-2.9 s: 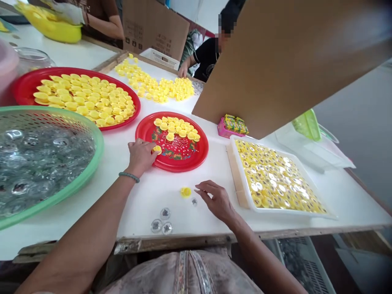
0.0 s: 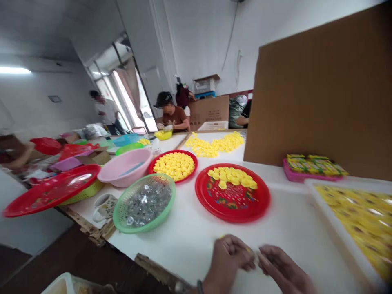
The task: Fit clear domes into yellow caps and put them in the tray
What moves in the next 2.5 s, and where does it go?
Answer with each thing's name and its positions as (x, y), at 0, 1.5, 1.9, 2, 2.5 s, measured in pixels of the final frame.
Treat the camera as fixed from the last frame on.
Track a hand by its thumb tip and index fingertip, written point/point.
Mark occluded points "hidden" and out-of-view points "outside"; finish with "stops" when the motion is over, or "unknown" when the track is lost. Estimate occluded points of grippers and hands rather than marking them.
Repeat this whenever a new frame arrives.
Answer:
clear dome: (256, 258) hidden hidden (250, 274) (253, 273)
left hand: (255, 251)/(246, 249) (258, 268)/(243, 250) (253, 277)/(244, 259) (252, 273)/(243, 257) (232, 251)/(228, 233)

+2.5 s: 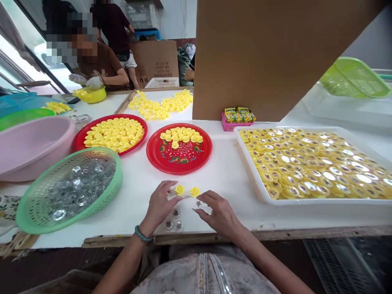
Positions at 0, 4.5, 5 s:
yellow cap: (179, 189) outside hidden
right hand: (198, 209)/(195, 201) (391, 183)/(389, 177) (390, 180)/(378, 170)

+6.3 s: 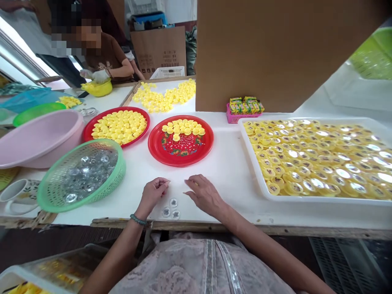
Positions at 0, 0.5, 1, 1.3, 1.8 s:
clear dome: (174, 203) (174, 195) (188, 195) (193, 196) (190, 185)
left hand: (170, 182)/(169, 182) (172, 191)/(174, 191) (186, 196)/(186, 196) (192, 194)/(192, 197) (186, 190)/(187, 184)
right hand: (186, 193)/(184, 185) (179, 200)/(177, 204) (190, 196)/(187, 195) (194, 199)/(191, 190) (194, 187)/(190, 183)

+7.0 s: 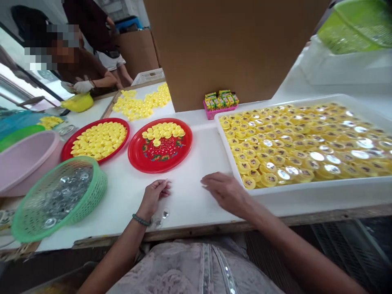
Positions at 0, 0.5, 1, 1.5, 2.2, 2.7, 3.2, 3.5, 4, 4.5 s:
yellow cap: (157, 143) (157, 143) (157, 143) (157, 143) (157, 143) (158, 141) (162, 145) (178, 182) (181, 187) (184, 188)
clear dome: hidden hidden (171, 193) (176, 189) (172, 186) (177, 180) (177, 179) (186, 178) (183, 183) (178, 185)
left hand: (169, 179)/(170, 182) (158, 193)/(160, 193) (167, 190)/(169, 191) (172, 188)/(172, 189) (172, 184)/(171, 187) (158, 140)/(153, 145) (160, 144)/(159, 143) (175, 184)/(181, 177) (176, 190)/(178, 184) (174, 187)/(177, 179)
right hand: (209, 187)/(200, 186) (167, 210)/(168, 212) (173, 197)/(165, 185) (174, 190)/(171, 184) (174, 191)/(170, 181) (178, 185)/(174, 177) (179, 183)/(175, 175) (184, 183)/(182, 176) (181, 189)/(179, 181) (178, 189)/(176, 187)

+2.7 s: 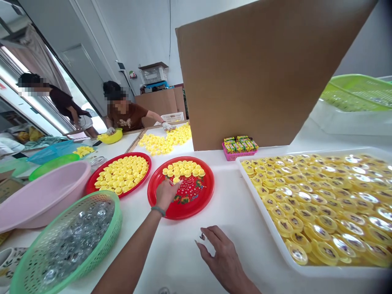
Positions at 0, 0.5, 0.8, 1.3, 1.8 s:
yellow cap: (176, 180) (179, 184) (199, 236) (202, 244) (205, 246)
clear dome: (202, 237) (203, 235) (215, 236) (210, 242) (202, 243)
left hand: (180, 182)/(174, 187) (181, 186)/(179, 184) (199, 242)/(205, 232) (199, 251)/(202, 242) (197, 246)/(200, 234)
right hand: (203, 243)/(199, 232) (204, 241)/(200, 229) (212, 244)/(210, 232) (207, 250)/(204, 239) (203, 249)/(200, 245)

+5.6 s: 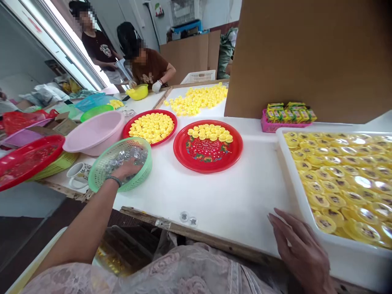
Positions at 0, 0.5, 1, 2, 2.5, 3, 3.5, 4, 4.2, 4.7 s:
handful of clear domes: hidden (140, 157) (151, 158) (218, 209) stops
clear dome: hidden hidden hidden hidden hidden (240, 197) (233, 186) (243, 180) (240, 181) (240, 181)
left hand: (146, 165)/(137, 159) (143, 163)/(142, 159) (160, 161)/(159, 158) (220, 216)/(220, 202) unknown

